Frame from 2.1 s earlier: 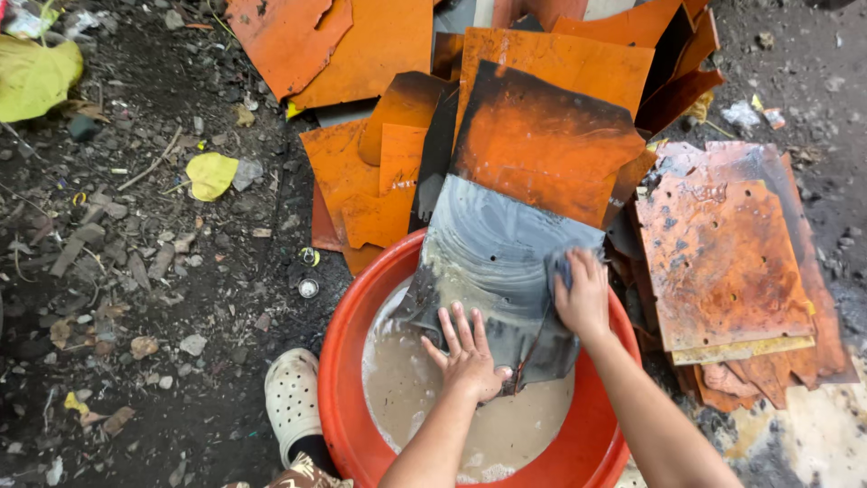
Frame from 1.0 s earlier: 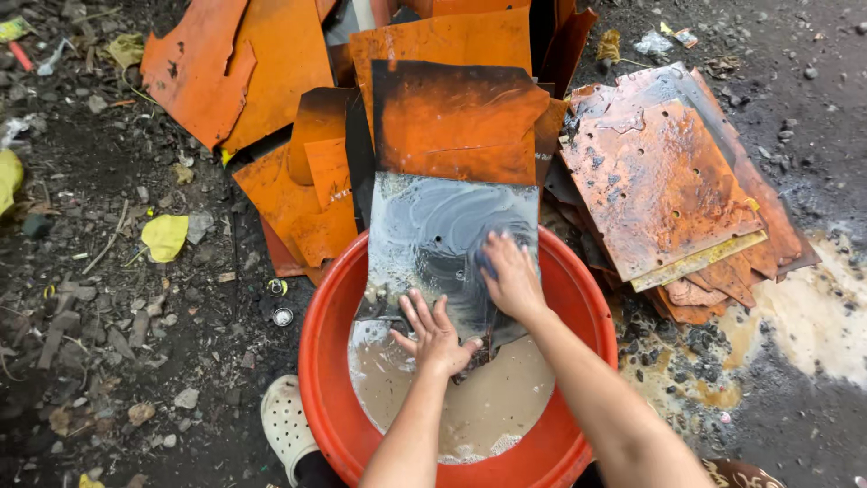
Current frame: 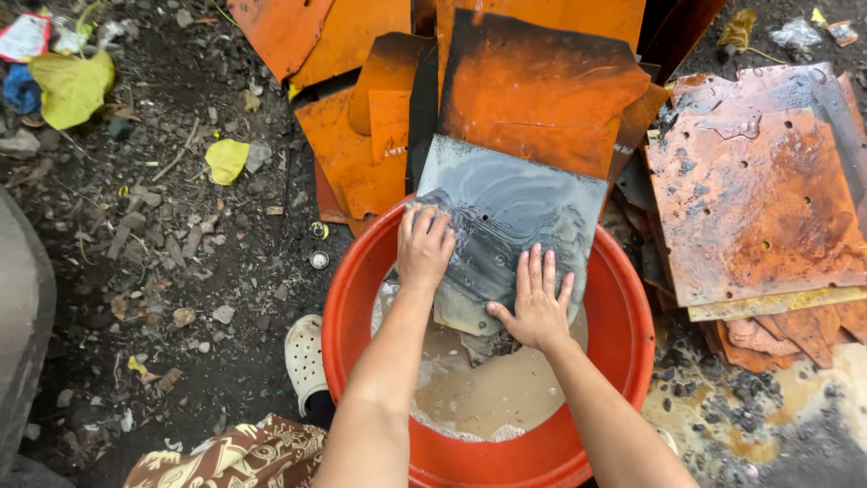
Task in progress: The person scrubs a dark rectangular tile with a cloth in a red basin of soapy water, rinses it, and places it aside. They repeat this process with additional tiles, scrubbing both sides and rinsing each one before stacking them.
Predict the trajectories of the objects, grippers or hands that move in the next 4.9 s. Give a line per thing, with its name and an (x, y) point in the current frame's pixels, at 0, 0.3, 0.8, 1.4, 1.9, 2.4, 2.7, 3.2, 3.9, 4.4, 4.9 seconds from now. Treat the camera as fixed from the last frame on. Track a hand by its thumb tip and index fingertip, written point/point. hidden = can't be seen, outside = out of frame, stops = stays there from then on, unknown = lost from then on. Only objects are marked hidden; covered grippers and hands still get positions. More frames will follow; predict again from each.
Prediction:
dark tile with orange, black-streaked back: (504, 233) (494, 237) (481, 242) (489, 238) (506, 232) (520, 228) (518, 221) (520, 229) (527, 241) (528, 255) (529, 314)
blue-gray cloth: (431, 217) (438, 275) (455, 282) (459, 296) (477, 283) (451, 147) (481, 188) (489, 218) (404, 249) (457, 318) (514, 344)
left hand: (452, 238)/(448, 223) (461, 287)/(456, 272) (466, 294)/(464, 283) (474, 314)/(471, 300) (484, 300)/(482, 287) (469, 175)/(463, 164) (494, 204)/(490, 192) (512, 239)/(507, 231) (427, 269)/(421, 262) (476, 331)/(477, 320) (503, 331)/(504, 323)
right hand: (490, 307)/(528, 257) (498, 296)/(523, 256) (501, 295)/(523, 254) (504, 291)/(526, 249) (495, 332)/(530, 255) (493, 338)/(518, 261) (494, 335)/(519, 261) (496, 333)/(528, 260) (500, 334)/(529, 260) (511, 325)/(531, 263) (569, 357)/(566, 330)

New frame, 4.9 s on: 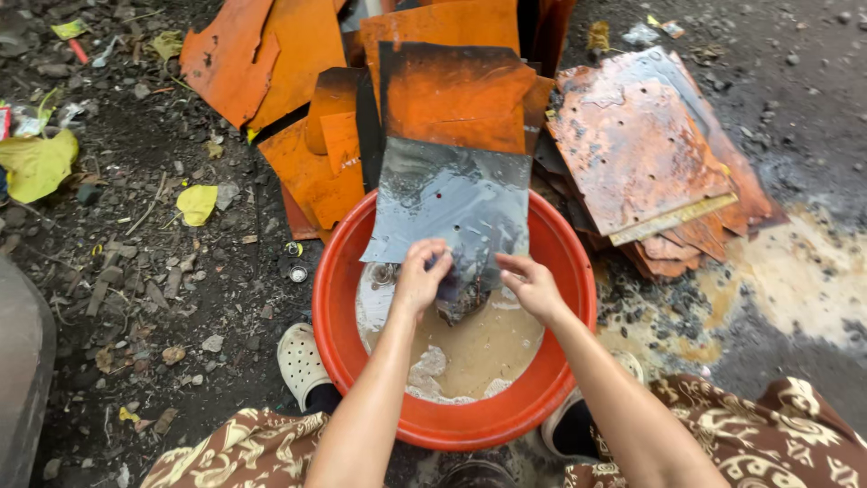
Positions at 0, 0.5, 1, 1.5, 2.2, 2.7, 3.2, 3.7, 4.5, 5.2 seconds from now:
dark tile with orange, black-streaked back: (450, 210) (450, 210) (450, 210) (434, 200) (431, 196) (433, 206) (434, 198) (429, 201) (440, 197) (428, 207)
blue-gray cloth: (461, 268) (461, 241) (459, 250) (453, 251) (445, 220) (511, 313) (467, 349) (433, 250) (399, 254) (390, 278)
left hand: (449, 258)/(449, 252) (461, 174)/(463, 170) (432, 231)/(418, 199) (434, 291)/(391, 238) (435, 290)/(389, 236) (436, 290)/(390, 238) (425, 281)/(382, 261) (427, 272)/(399, 270) (416, 281)/(412, 274) (392, 279)/(394, 271)
right hand: (506, 272)/(501, 254) (472, 267)/(485, 220) (510, 211)/(506, 189) (439, 267)/(432, 250) (428, 239)/(436, 215) (518, 296)/(528, 275) (463, 368)/(459, 343) (441, 261)/(435, 235) (418, 263)/(411, 232) (415, 298)/(408, 281)

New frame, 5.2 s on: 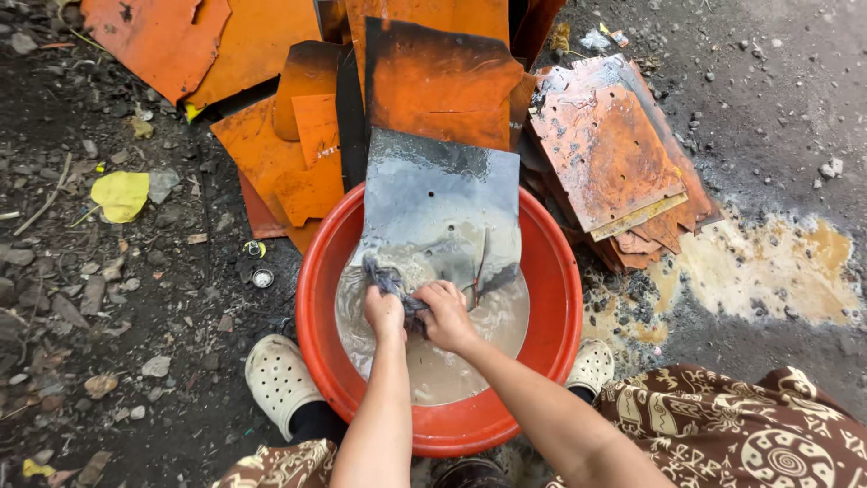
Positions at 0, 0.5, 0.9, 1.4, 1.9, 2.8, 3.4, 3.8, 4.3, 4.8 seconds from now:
dark tile with orange, black-streaked back: (442, 217) (436, 215) (438, 216) (446, 224) (436, 227) (430, 231) (434, 234) (431, 234) (425, 245) (421, 244)
blue-gray cloth: (396, 291) (449, 242) (445, 242) (454, 253) (480, 222) (476, 240) (393, 169) (361, 198) (495, 228) (414, 206)
left hand: (390, 292)/(390, 283) (429, 261)/(431, 247) (432, 302)/(384, 254) (436, 300)/(382, 249) (433, 298)/(377, 247) (482, 316)/(453, 253) stops
right hand: (426, 313)/(418, 294) (469, 239)/(460, 218) (477, 236)/(477, 213) (455, 258)/(452, 232) (475, 244)/(473, 224) (477, 245)/(471, 218) (401, 180)/(400, 154) (386, 204)/(372, 176) (503, 217)/(495, 193) (439, 199)/(429, 175)

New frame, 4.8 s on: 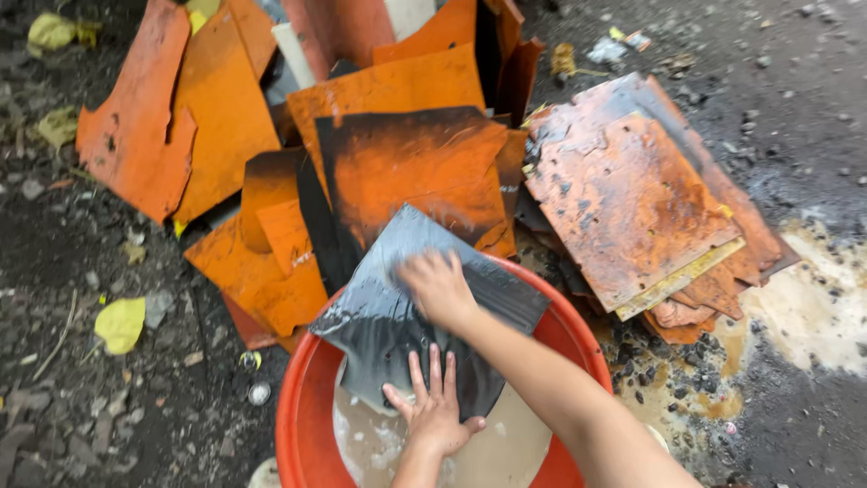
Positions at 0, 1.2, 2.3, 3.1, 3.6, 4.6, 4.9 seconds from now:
dark tile with orange, black-streaked back: (427, 314) (420, 282) (384, 167) stops
blue-gray cloth: (413, 275) (534, 399) (510, 414) stops
orange tile with holes: (631, 210) (631, 210) (631, 210) (631, 210) (631, 210) (629, 191) (640, 189)
left hand: (485, 427)/(446, 353) (484, 426)/(460, 363) (493, 333)/(516, 302) (460, 407)/(462, 361) (482, 397)/(476, 355) (434, 329)/(423, 311) (403, 331)/(376, 320)
right hand: (422, 289)/(404, 266) (557, 388)/(557, 378) (546, 399)/(544, 378) (520, 429)/(477, 389) (512, 361)/(457, 323) (621, 272)/(605, 278) (632, 269)/(625, 274)

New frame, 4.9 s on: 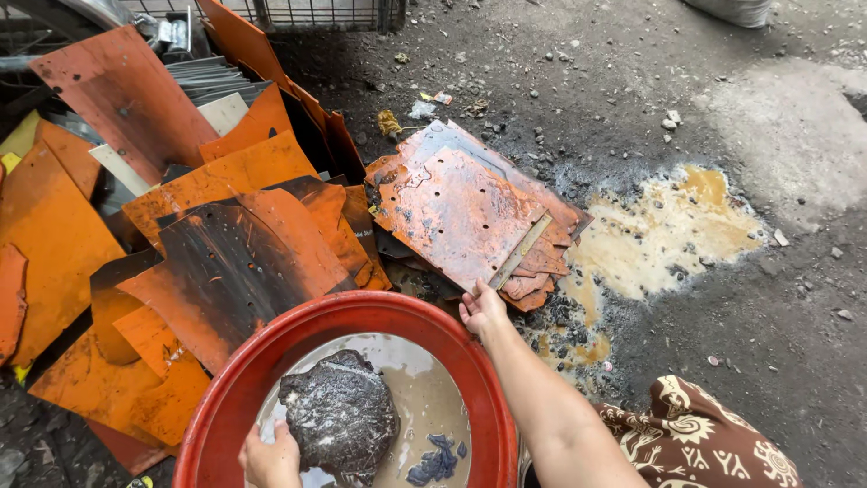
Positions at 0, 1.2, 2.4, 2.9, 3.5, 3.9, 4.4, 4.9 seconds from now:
blue-gray cloth: (435, 461) (435, 461) outside (329, 410) (361, 378) (367, 420) (361, 433) (345, 443)
orange tile with holes: (458, 214) (332, 404) (330, 393) (321, 414) (321, 413) (315, 401) (316, 396) (315, 394)
left hand: (286, 418)/(255, 418) outside/(242, 487) outside outside outside/(247, 487) outside/(249, 482) stops
right hand: (479, 280)/(476, 286) (447, 415)/(444, 410) outside (317, 477)/(320, 450) (327, 415)/(332, 372) (363, 447)/(342, 418) (339, 474)/(322, 444) (328, 481)/(311, 446)

